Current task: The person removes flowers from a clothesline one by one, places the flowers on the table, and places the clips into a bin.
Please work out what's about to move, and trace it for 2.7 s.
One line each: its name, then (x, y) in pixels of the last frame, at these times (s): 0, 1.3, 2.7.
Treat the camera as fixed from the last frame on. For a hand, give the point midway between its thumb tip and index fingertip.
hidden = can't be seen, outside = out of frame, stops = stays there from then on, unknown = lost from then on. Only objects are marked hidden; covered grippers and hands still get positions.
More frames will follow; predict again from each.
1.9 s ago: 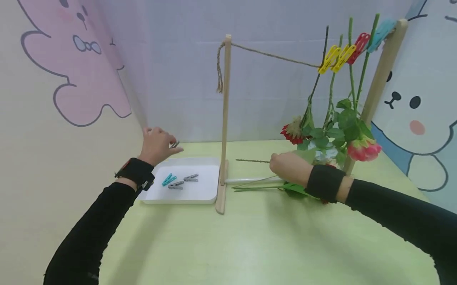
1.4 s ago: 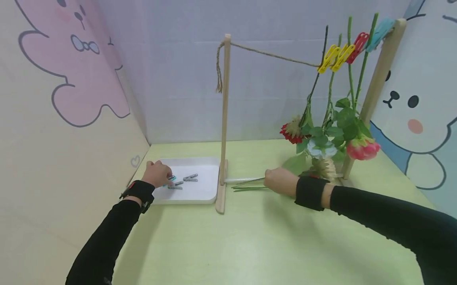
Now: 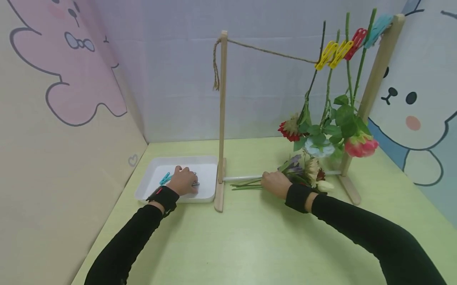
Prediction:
left hand: (196, 188) (175, 109) (326, 24)
right hand: (268, 182) (300, 152) (305, 94)

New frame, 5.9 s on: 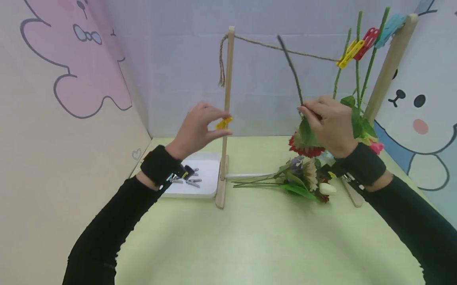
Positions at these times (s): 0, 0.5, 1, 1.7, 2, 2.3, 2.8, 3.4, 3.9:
yellow clothespin: (224, 123) (187, 162) (176, 184) (177, 185) (177, 186) stops
dark red flower: (306, 127) (329, 170) (318, 207) (312, 192) (312, 195) (312, 196) (312, 198) (313, 199) (310, 205)
left hand: (230, 125) (192, 167) (179, 188) (181, 188) (180, 188) (180, 186) (181, 184) (177, 156) (193, 30)
right hand: (298, 109) (297, 171) (287, 207) (284, 195) (286, 197) (287, 197) (287, 200) (290, 203) (304, 170)

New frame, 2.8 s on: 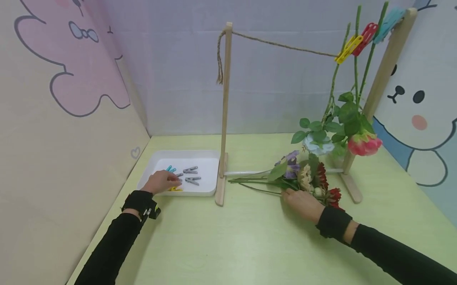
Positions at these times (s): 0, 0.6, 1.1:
left hand: (180, 183) (176, 154) (190, 26)
right hand: (286, 197) (289, 201) (302, 167)

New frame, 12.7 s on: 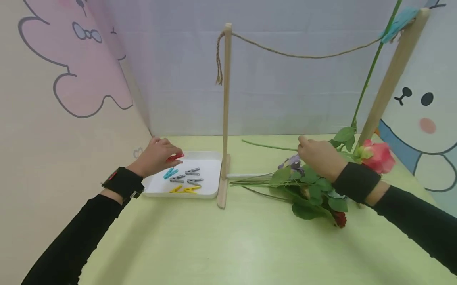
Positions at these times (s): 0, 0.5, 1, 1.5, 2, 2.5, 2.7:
red clothespin: (175, 157) (165, 178) (164, 185) (165, 188) stops
pink rose: (371, 155) (354, 164) (344, 163) stops
left hand: (181, 160) (168, 184) (166, 189) (167, 189) (164, 184) (171, 104) (192, 70)
right hand: (306, 151) (295, 171) (290, 172) (292, 173) (293, 171) (314, 147) (331, 133)

